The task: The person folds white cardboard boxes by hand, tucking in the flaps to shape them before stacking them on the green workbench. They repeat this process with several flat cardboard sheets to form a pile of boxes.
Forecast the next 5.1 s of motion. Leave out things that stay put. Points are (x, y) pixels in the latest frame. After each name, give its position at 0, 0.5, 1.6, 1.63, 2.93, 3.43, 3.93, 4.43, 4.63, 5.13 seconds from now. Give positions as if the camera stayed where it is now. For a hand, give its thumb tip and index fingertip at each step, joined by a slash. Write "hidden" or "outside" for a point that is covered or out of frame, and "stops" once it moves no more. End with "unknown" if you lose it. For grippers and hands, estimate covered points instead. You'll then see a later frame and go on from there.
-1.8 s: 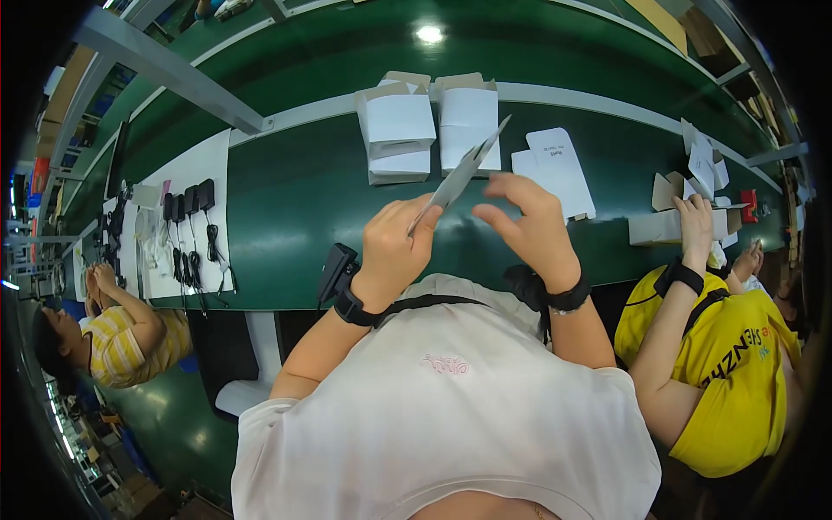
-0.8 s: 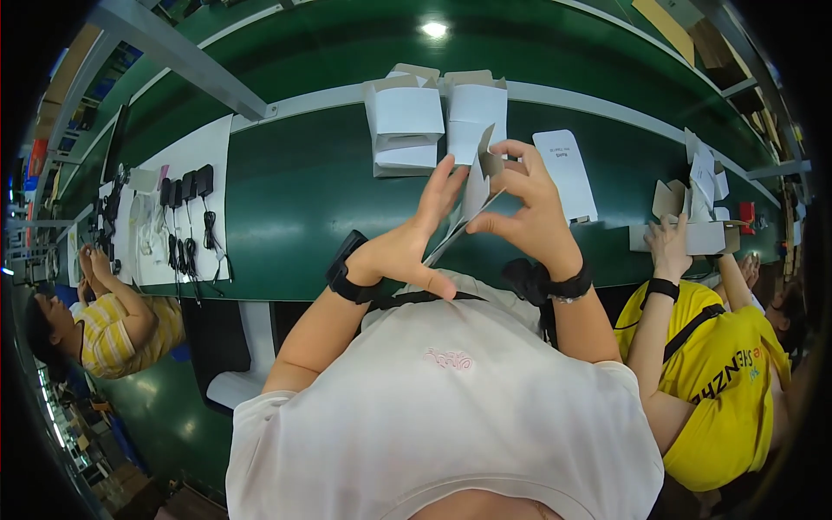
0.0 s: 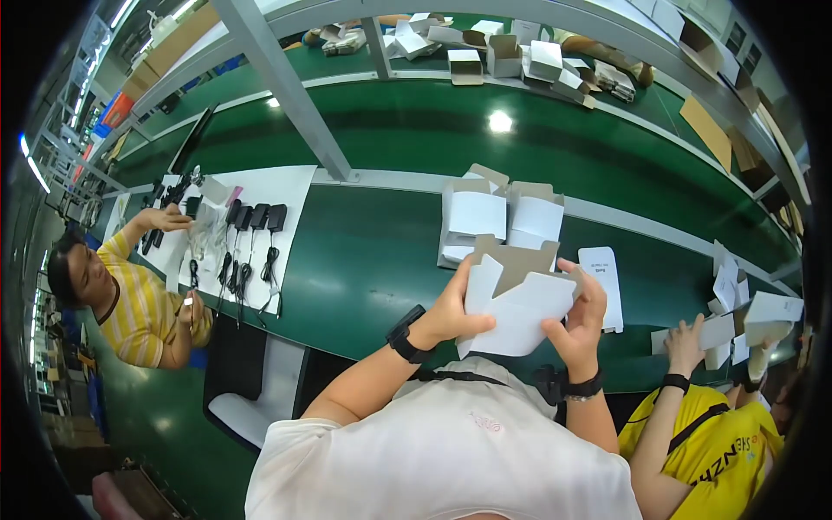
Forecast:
white cardboard box: (515, 302) (525, 288) (495, 301) (495, 301) (484, 315) (481, 318) (478, 322) (481, 325) (482, 322) (498, 308)
left hand: (497, 329)/(493, 247) (505, 325)/(480, 245) (476, 287)/(467, 255) (475, 286)/(467, 255) (464, 288)/(472, 279) (461, 278)/(474, 283) (460, 278)/(471, 292) (475, 308)/(479, 307) (481, 320)/(477, 313) (499, 349)/(486, 303)
right hand: (543, 327)/(575, 269) (555, 314)/(565, 256) (530, 289)/(531, 274) (530, 290)/(531, 274) (518, 290)/(515, 283) (504, 298)/(498, 295) (495, 310)/(498, 303) (496, 309)/(504, 316) (499, 312)/(508, 326) (521, 319)/(524, 332)

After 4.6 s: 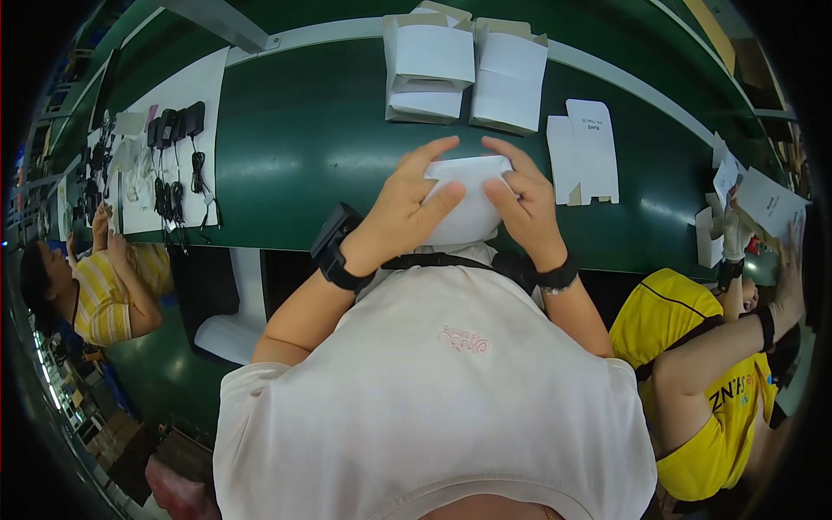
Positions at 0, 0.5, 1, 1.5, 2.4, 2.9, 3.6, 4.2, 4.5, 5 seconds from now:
white cardboard box: (464, 199) (489, 185) (493, 193) (493, 189) (501, 155) (493, 159) (488, 170) (481, 185) (484, 186) (487, 191)
left hand: (463, 196)/(456, 186) (494, 241)/(474, 182) (489, 237)/(475, 164) (482, 206)/(488, 188) (480, 218)/(497, 225) (474, 217)/(460, 219) (487, 246)/(457, 209) (472, 265)/(461, 210) (478, 248)/(468, 203) (483, 270)/(407, 160)
right hand: (486, 185)/(499, 201) (525, 202)/(527, 217) (511, 236)/(526, 191) (496, 245)/(513, 195) (519, 238)/(520, 182) (514, 202)/(554, 97) (495, 197)/(541, 107) (500, 262)/(551, 125) (490, 249)/(545, 176) (506, 271)/(554, 182)

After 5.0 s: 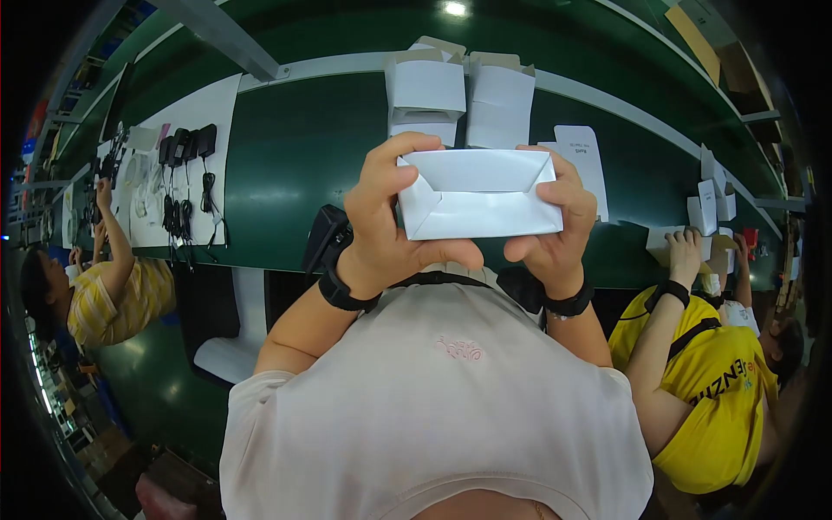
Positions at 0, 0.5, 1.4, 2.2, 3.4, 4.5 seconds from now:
white cardboard box: (480, 194) (488, 199) (475, 159) (474, 152) (472, 217) (480, 206)
left hand: (480, 268)/(411, 162) (487, 262)/(432, 186) (460, 203)/(464, 173) (441, 177)/(367, 108) (393, 172)/(413, 109) (418, 147)/(434, 134)
right hand: (501, 268)/(539, 185) (511, 259)/(543, 190) (585, 188)/(537, 152) (574, 166)/(581, 137) (458, 222)/(440, 189) (474, 173)/(426, 181)

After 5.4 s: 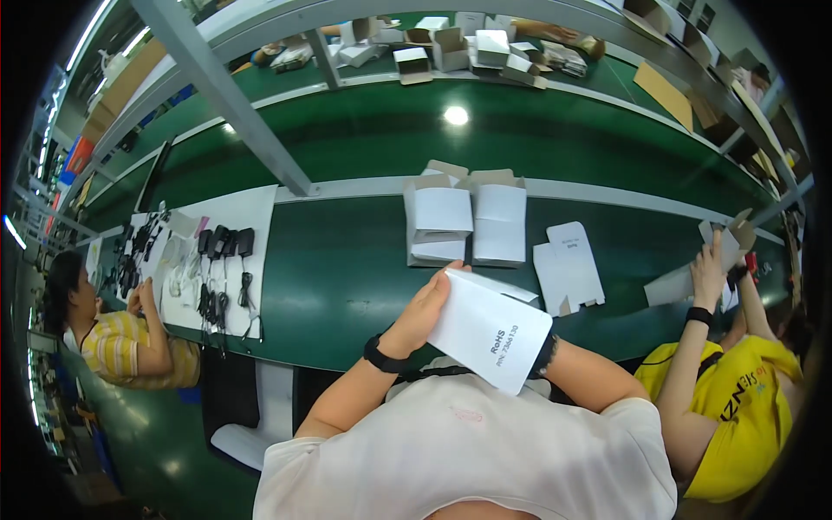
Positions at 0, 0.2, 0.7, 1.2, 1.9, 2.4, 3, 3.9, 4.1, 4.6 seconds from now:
white cardboard box: (487, 325) (497, 319) (515, 310) (528, 322) (531, 329) (525, 332) (518, 327) (513, 303) (500, 292) (467, 295)
left hand: (443, 274)/(461, 264) (440, 267)/(461, 258) (470, 272)/(485, 254) (485, 278)/(502, 266) (490, 288)/(498, 277) (491, 300)/(486, 298) (483, 290)/(487, 281) (503, 363)/(478, 256) (495, 340)/(454, 250) (418, 296)/(466, 308)
right hand: (494, 292)/(461, 298) (508, 285)/(472, 286) (530, 295)/(517, 283) (556, 298)/(535, 291) (550, 297)/(533, 291) (530, 298)/(516, 294) (532, 295)/(513, 287) (539, 291)/(515, 282) (518, 292)/(510, 279) (487, 334)/(503, 269)

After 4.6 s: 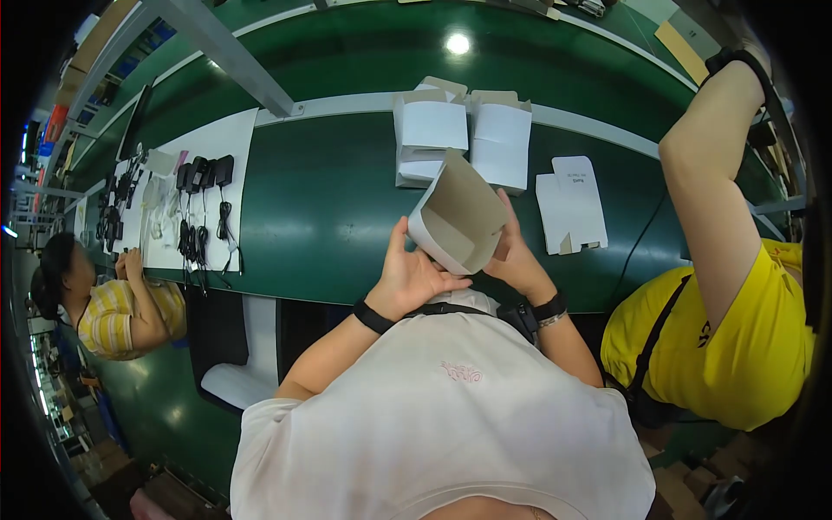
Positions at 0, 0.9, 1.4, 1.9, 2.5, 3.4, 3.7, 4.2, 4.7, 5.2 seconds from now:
white cardboard box: (458, 217) (497, 140) (498, 135) (492, 126) (494, 138) (493, 130) (489, 130) (443, 127) (431, 145) (420, 155)
white cardboard box: (433, 123) (433, 123) (433, 123) (433, 123) (424, 128) (405, 178) (392, 213) (422, 215) (414, 220) (405, 226)
left hand: (402, 215)/(456, 232) (358, 158)/(349, 138) unknown
right hand: (479, 263)/(500, 192) (528, 138)/(530, 134) (525, 157)/(520, 142) (526, 148)/(537, 135) (506, 147)/(522, 134) (507, 157)/(511, 126) (495, 140)/(493, 104) (476, 159)/(480, 143) (462, 182)/(468, 160) (441, 181)/(447, 162)

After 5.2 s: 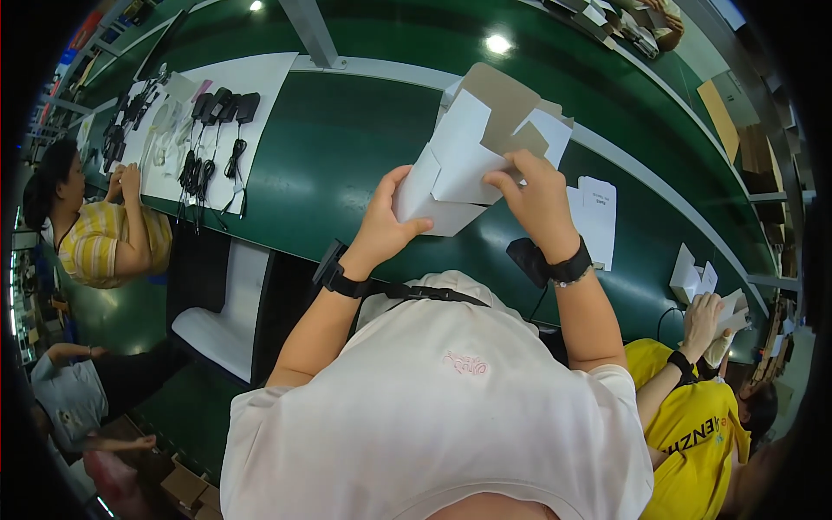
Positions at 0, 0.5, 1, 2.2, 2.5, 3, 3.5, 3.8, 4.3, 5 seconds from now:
white cardboard box: (478, 146) (443, 143) (444, 157) (366, 146) (411, 138) (413, 152) (401, 163) (415, 173) (414, 186) (421, 179)
white cardboard box: (437, 209) (424, 208) (434, 209) (368, 213) (397, 190) (395, 198) (392, 208) (411, 217) (408, 232) (411, 216)
white cardboard box: (454, 94) (454, 94) (454, 94) (449, 17) (452, 49) (437, 46) (385, 55) (401, 74) (411, 89) (425, 98)
left hand: (432, 224)/(414, 171) (420, 219)/(398, 167) (425, 224)/(400, 173) (353, 212)/(333, 182) (385, 188)/(367, 150) (386, 202)/(364, 160) (382, 206)/(359, 166) (400, 215)/(380, 179) (413, 221)/(386, 167) (408, 207)/(381, 152)
right hand: (492, 176)/(503, 160) (476, 174)/(489, 167) (469, 178)/(478, 173) (474, 25)/(475, 21) (482, 74)/(490, 64) (474, 96)/(476, 76) (426, 102)/(424, 86) (428, 115)/(426, 100) (432, 126)/(435, 115) (459, 116)/(459, 95)

